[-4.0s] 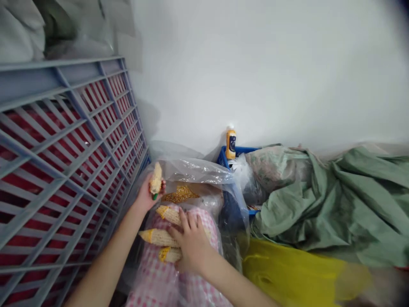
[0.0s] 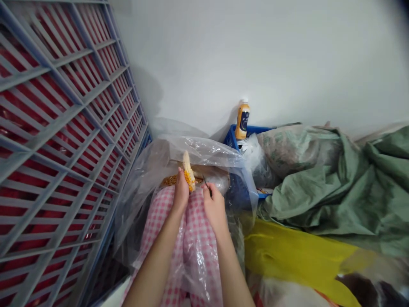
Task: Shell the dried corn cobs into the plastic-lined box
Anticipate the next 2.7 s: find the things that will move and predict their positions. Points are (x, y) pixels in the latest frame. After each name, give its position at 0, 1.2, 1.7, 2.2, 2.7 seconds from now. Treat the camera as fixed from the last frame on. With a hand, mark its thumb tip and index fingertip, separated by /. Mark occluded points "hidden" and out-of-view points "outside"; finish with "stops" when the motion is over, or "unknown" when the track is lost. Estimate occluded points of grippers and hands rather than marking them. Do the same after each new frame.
green-handled screwdriver: (209, 189) (207, 184) (205, 195) (206, 199) (203, 195)
right hand: (206, 186)/(200, 187) (201, 179)/(198, 178) (205, 189)/(197, 193) (201, 194)/(195, 196) (201, 190)/(196, 195)

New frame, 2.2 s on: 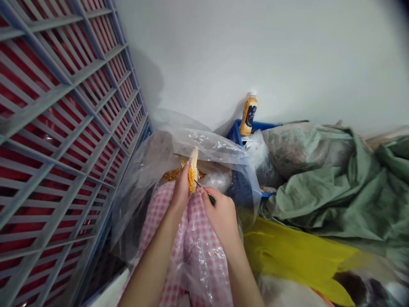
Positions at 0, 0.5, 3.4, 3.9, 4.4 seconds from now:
partly shelled corn cob: (193, 171) (195, 168) hidden (192, 155) (194, 157)
green-handled screwdriver: (209, 197) (206, 193) hidden (201, 168) (202, 170)

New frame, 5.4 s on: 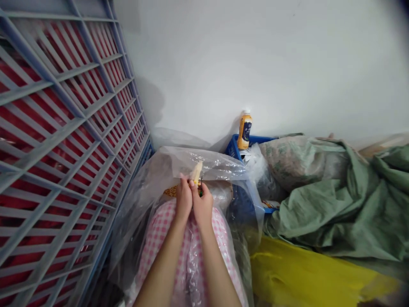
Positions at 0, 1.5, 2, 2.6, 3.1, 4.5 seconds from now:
partly shelled corn cob: (196, 175) (195, 177) (187, 177) (188, 178) (185, 179) (191, 181)

